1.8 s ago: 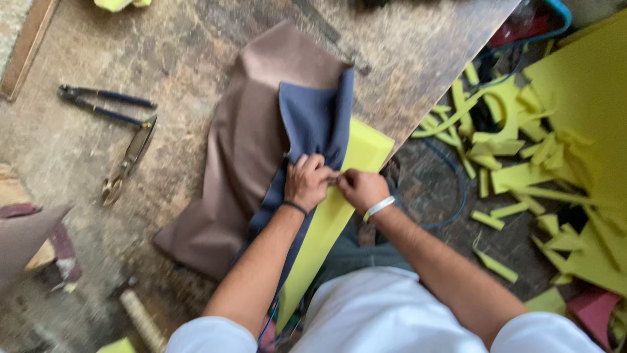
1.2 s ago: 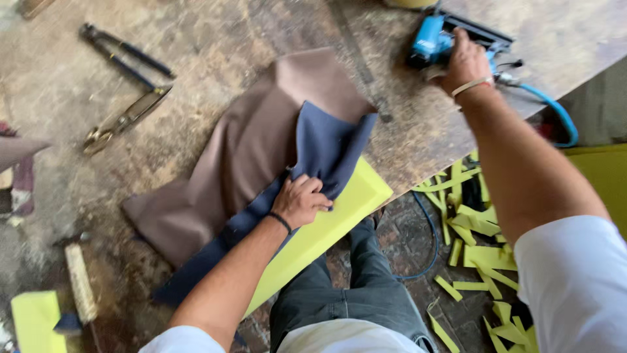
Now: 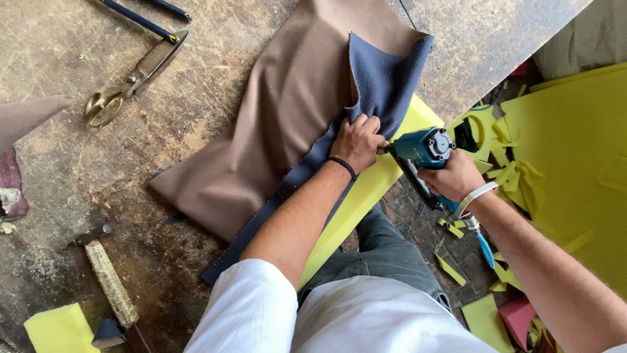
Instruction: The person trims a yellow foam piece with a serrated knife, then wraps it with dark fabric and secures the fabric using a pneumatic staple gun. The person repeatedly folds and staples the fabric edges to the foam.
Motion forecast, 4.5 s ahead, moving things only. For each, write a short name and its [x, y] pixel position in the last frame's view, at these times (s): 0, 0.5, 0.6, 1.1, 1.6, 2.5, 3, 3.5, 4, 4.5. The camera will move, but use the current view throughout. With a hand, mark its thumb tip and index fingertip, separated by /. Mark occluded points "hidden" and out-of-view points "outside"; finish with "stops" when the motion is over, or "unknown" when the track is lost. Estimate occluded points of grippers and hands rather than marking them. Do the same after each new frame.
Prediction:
blue pneumatic staple gun: [429, 162] [423, 161] [419, 161] [431, 161] [411, 155] [432, 154] [401, 145] [389, 144] [464, 105] outside
brown fabric with dark blue backing: [299, 127] [302, 128] [303, 128] [302, 126] [301, 130] [298, 127] [297, 128] [297, 126] [295, 129] [294, 113]
left hand: [380, 145]/[384, 147] [383, 145]/[384, 149] [382, 145]/[383, 150] [379, 145]/[381, 149] [376, 148]/[380, 148] [373, 145]/[374, 149] [373, 141]/[371, 143] [372, 137]/[374, 139] [366, 139]/[369, 141] [326, 125]/[295, 93]
right hand: [423, 175]/[434, 182] [421, 177]/[433, 174] [417, 182]/[433, 179] [422, 168]/[418, 167] [406, 175]/[429, 174] [421, 163]/[418, 165] [405, 164]/[428, 167] [402, 162]/[417, 160] [451, 120]/[465, 123] [454, 26]/outside

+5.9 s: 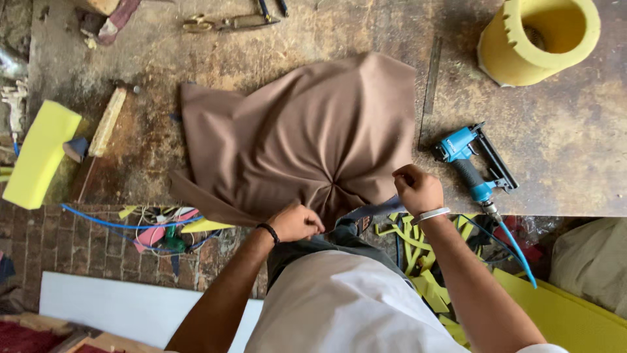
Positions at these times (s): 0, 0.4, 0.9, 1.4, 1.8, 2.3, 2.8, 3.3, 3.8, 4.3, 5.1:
brown fabric with dark blue backing: [299, 147] [299, 145] [307, 153] [306, 143] [304, 148] [304, 151] [303, 156] [302, 190] [304, 188] [301, 187] [302, 176]
left hand: [314, 229]/[320, 229] [356, 179]/[364, 145] [374, 121]/[372, 88] [370, 120]/[367, 82] [370, 122]/[369, 84] [326, 83]/[321, 61] [323, 93]/[327, 94] [321, 170]/[324, 164] [328, 171]/[329, 162] [323, 168]/[325, 161] [322, 149]/[326, 145]
right hand: [397, 179]/[395, 175] [400, 173]/[400, 167] [541, 34]/[544, 28] [516, 50]/[521, 46] [529, 16]/[528, 14] [350, 174]/[349, 171] [338, 162]/[336, 160] [350, 184]/[350, 176] [349, 189]/[348, 179] [342, 193]/[340, 182] [350, 201]/[344, 194]

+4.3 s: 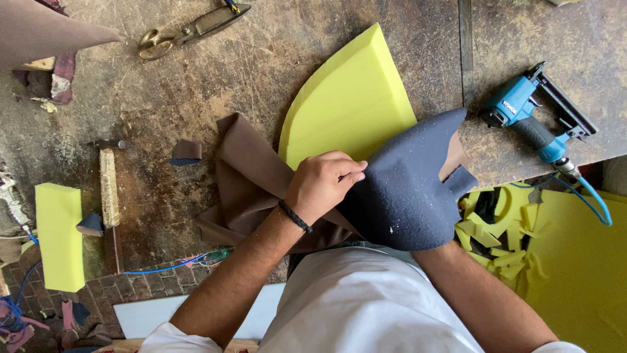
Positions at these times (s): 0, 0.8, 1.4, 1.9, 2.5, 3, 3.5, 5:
blue pneumatic staple gun: [536, 116] [536, 116] [536, 116] [536, 116] [536, 116] [536, 116] [541, 123] [390, 130]
left hand: [362, 175]/[363, 166] [352, 149]/[355, 142] [342, 117]/[347, 108] [348, 110]/[349, 104] [342, 110]/[348, 102] [340, 109]/[346, 100] [338, 106]/[344, 101] [347, 100]/[355, 100]
right hand: [383, 183]/[377, 170] [409, 210]/[397, 200] [348, 120]/[344, 121] [352, 116]/[355, 113] [349, 116]/[356, 107] [349, 115]/[351, 111] [510, 145]/[546, 121] [378, 140]/[398, 141]

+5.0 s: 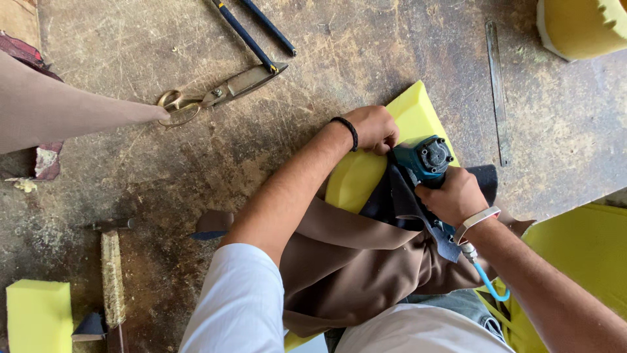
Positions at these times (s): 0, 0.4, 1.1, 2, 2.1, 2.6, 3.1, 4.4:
blue pneumatic staple gun: [431, 178] [426, 176] [436, 170] [417, 167] [419, 162] [512, 84] [527, 106] [527, 106]
brown fabric with dark blue backing: [377, 250] [375, 251] [357, 248] [356, 240] [350, 238] [374, 222] [355, 199] [345, 194]
left hand: [378, 149]/[386, 148] [385, 138]/[384, 133] [397, 176]/[385, 161] [390, 177]/[388, 172] [391, 176]/[387, 171] [382, 229]/[370, 193] [286, 124]/[274, 128] [321, 196]/[297, 202]
right hand: [420, 189]/[437, 188] [415, 185]/[432, 180] [423, 175]/[426, 183] [405, 166]/[417, 164] [405, 168]/[416, 169] [495, 108]/[510, 69] [427, 188]/[415, 147] [425, 166]/[433, 150]

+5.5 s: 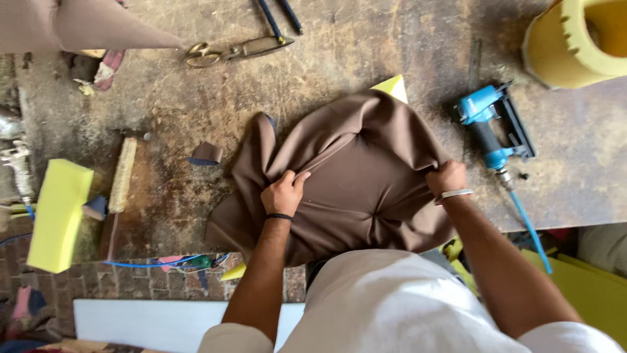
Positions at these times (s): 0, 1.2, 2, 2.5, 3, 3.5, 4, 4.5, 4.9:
brown fabric with dark blue backing: [338, 181] [321, 181] [313, 186] [317, 185] [318, 183] [317, 180] [321, 179] [337, 209] [326, 223]
curved wedge-shaped yellow foam piece: [392, 88] [399, 188] stops
left hand: [307, 172]/[291, 184] [353, 165]/[359, 161] [344, 168]/[346, 165] [357, 173]/[351, 168] [390, 169]/[380, 160] [387, 170]/[377, 162] [386, 172]/[375, 161] [385, 192]/[391, 193] [343, 212]/[358, 216]
right hand: [428, 167]/[434, 169] [365, 220]/[359, 178] [389, 174]/[384, 147] [373, 97]/[369, 80] [602, 41]/[608, 28] [555, 31]/[563, 22] [567, 19]/[586, 4] [310, 252]/[308, 245] [332, 209]/[332, 204]

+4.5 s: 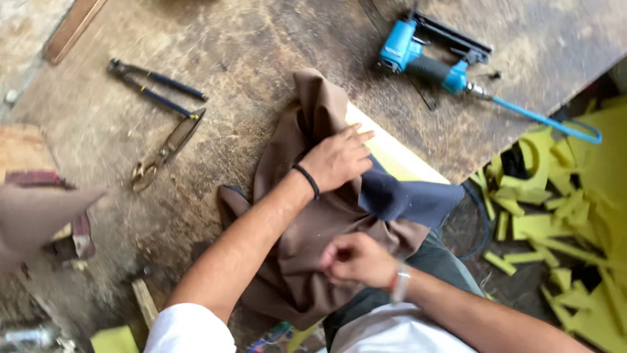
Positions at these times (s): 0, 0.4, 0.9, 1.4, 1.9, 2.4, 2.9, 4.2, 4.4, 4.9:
brown fabric with dark blue backing: [328, 211] [333, 228] [325, 222] [326, 221] [325, 227] [325, 226] [325, 227] [331, 224] stops
left hand: [361, 163]/[367, 160] [331, 211]/[348, 205] [341, 193]/[345, 189] [344, 190]/[348, 185] [340, 202]/[344, 192] [343, 194]/[343, 190] [340, 194]/[341, 189] [364, 167]/[373, 165] [364, 168]/[373, 167] [367, 158]/[370, 148]
right hand: [332, 268]/[326, 262] [336, 208]/[334, 204] [347, 210]/[345, 205] [351, 208]/[350, 203] [364, 208]/[362, 203] [359, 206]/[357, 200] [359, 203]/[357, 197] [365, 177]/[355, 168] [370, 173]/[358, 175] [364, 169]/[358, 168]

